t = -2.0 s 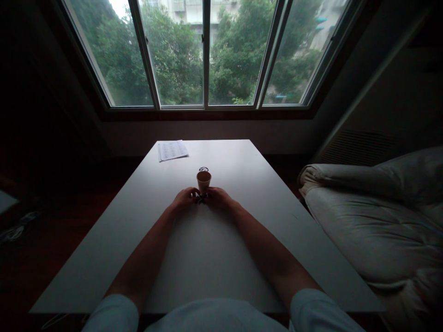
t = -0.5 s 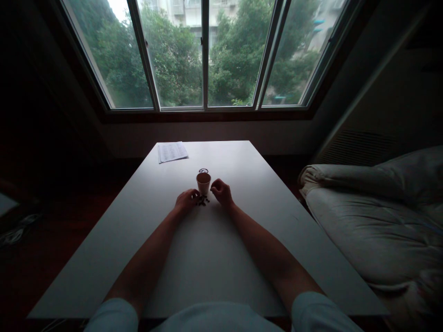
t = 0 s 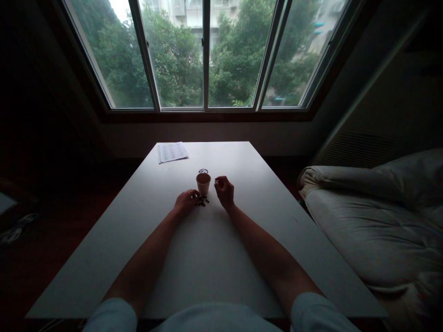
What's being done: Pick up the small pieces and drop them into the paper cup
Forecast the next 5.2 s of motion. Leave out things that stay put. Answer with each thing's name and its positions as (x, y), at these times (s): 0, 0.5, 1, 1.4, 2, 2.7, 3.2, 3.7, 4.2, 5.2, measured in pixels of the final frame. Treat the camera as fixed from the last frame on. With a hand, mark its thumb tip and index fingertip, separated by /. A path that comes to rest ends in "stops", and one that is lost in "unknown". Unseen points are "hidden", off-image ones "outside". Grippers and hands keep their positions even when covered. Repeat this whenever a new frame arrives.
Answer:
left hand: (199, 198)/(200, 197) (201, 201)/(203, 196) (200, 201)/(202, 198) (202, 200)/(204, 196) (201, 198)/(203, 197) (201, 199)/(202, 198) (202, 199)/(200, 198) (204, 206)/(207, 197) (201, 200)/(201, 196) (200, 199)/(202, 198)

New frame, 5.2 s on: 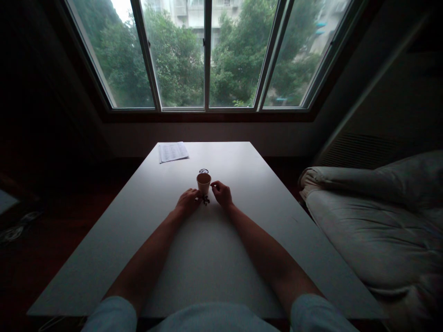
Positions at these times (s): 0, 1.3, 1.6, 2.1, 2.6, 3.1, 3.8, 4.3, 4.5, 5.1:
small dark piece: hidden hidden hidden hidden (203, 197) (200, 194) (203, 187) (210, 181) (210, 180) hidden
small dark piece: hidden hidden hidden hidden hidden (194, 199) (194, 198) (195, 196) (195, 192) (199, 186)
left hand: (200, 199)/(202, 198) (195, 198)/(197, 197) (190, 193)/(191, 193) (191, 200)/(194, 198) (193, 202)/(195, 199) (194, 201)/(196, 200) (195, 202)/(196, 200) (194, 198)/(195, 196) (194, 194)/(195, 193) (198, 188)/(201, 188)
right hand: (214, 187)/(212, 186) (206, 202)/(203, 199) (205, 202)/(203, 200) (205, 199)/(203, 200) (204, 202)/(202, 202) (203, 199)/(202, 198) (205, 191)/(203, 193) (214, 185)/(209, 180) (213, 185)/(209, 178) (221, 182)/(218, 180)

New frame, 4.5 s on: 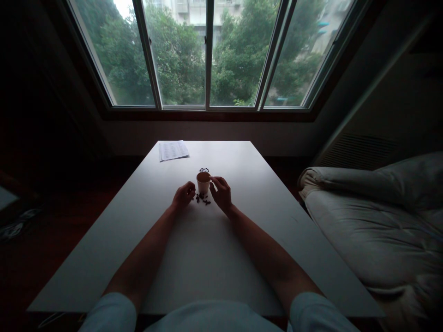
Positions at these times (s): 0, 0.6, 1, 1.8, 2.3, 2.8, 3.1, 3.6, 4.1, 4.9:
small dark piece: (195, 190) (199, 184) (204, 180) hidden hidden hidden hidden hidden hidden hidden
small dark piece: hidden hidden hidden hidden hidden hidden hidden (205, 195) (204, 193) (203, 186)
left hand: (193, 192)/(195, 191) (198, 187)/(201, 186) (203, 190)/(206, 180) (193, 189)/(197, 188) (195, 194)/(195, 194) (197, 195)/(197, 195) stops
right hand: (213, 184)/(209, 177) (220, 181)/(218, 178) (218, 182)/(215, 182) (208, 191)/(209, 192) (204, 203)/(207, 198) (206, 202)/(206, 200) (206, 199)/(205, 198) (205, 198)/(203, 199) (205, 196)/(202, 196) (205, 189)/(204, 191)

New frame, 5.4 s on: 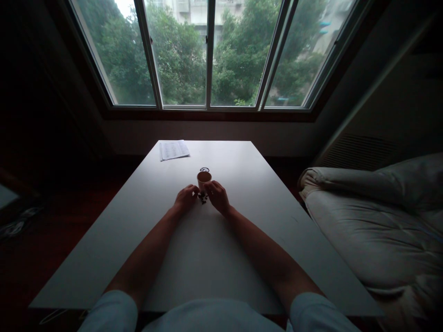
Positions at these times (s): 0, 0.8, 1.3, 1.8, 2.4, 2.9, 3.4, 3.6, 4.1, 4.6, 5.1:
small dark piece: (204, 185) (206, 181) (210, 178) hidden hidden hidden hidden hidden hidden hidden hidden
small dark piece: (197, 191) (198, 188) (198, 184) (199, 177) hidden hidden hidden hidden hidden hidden hidden
small dark piece: hidden hidden hidden hidden hidden (195, 195) (196, 195) (195, 192) (195, 183) (199, 176) hidden
small dark piece: hidden hidden hidden hidden hidden (208, 193) (209, 192) (211, 190) (217, 184) (216, 182) (218, 178)
left hand: (196, 194)/(199, 194) (195, 190)/(199, 191) (195, 187)/(198, 186) (199, 179)/(200, 178) (196, 194)/(196, 194) (195, 196)/(196, 195) (195, 197)/(196, 196) (195, 193)/(196, 193) (196, 183)/(195, 183) (199, 180)/(200, 176) (193, 186)/(195, 185)
right hand: (207, 188)/(205, 190) (209, 187)/(205, 180) (211, 186)/(209, 178) (214, 184)/(212, 181) (211, 193)/(210, 193) (210, 196)/(208, 194) (212, 195)/(210, 194) (213, 191)/(212, 191) (220, 185)/(217, 183) (219, 184)/(216, 182) (220, 179)/(217, 177)

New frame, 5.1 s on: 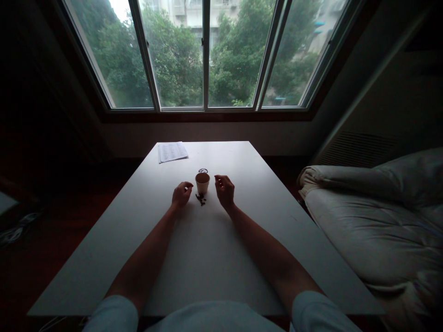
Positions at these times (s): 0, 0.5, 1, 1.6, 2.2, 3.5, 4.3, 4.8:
small dark piece: hidden hidden (196, 196) (195, 195) (191, 188) (193, 182) hidden hidden
small dark piece: hidden hidden (207, 196) (207, 194) (208, 190) (210, 186) (203, 179) hidden
left hand: (191, 188)/(193, 186) (198, 196)/(198, 195) (201, 201)/(201, 198) (197, 197)/(199, 197) (191, 186)/(192, 186) (193, 187)/(195, 182) (200, 199)/(199, 196) (200, 198)/(200, 196)
right hand: (218, 180)/(214, 178) (213, 178)/(210, 175) (207, 200)/(203, 198) (209, 194)/(206, 194) (211, 192)/(209, 192) (213, 188)/(211, 188) (207, 189)/(202, 180) (208, 191)/(206, 192)

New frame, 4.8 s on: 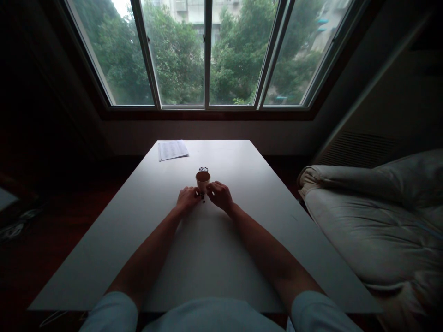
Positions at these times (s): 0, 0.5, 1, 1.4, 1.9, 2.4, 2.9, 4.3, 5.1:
small dark piece: (204, 201) (206, 196) (209, 193) (211, 190) (213, 188) (209, 175) hidden hidden hidden
small dark piece: hidden hidden hidden hidden (196, 194) (196, 194) (196, 194) (199, 177) hidden
left hand: (201, 197)/(201, 194) (201, 196)/(200, 195) (199, 199)/(202, 195) (196, 201)/(201, 195) (196, 198)/(197, 194) (194, 197)/(197, 197) (196, 196)/(197, 195) (200, 187)/(202, 176) (191, 186)/(192, 178)
right hand: (209, 190)/(207, 190) (207, 200)/(203, 197) (210, 196)/(207, 194) (213, 193)/(212, 192) (214, 189)/(213, 189) (211, 176)/(210, 175) (218, 178)/(215, 177) (217, 182)/(215, 183) (210, 191)/(207, 190)

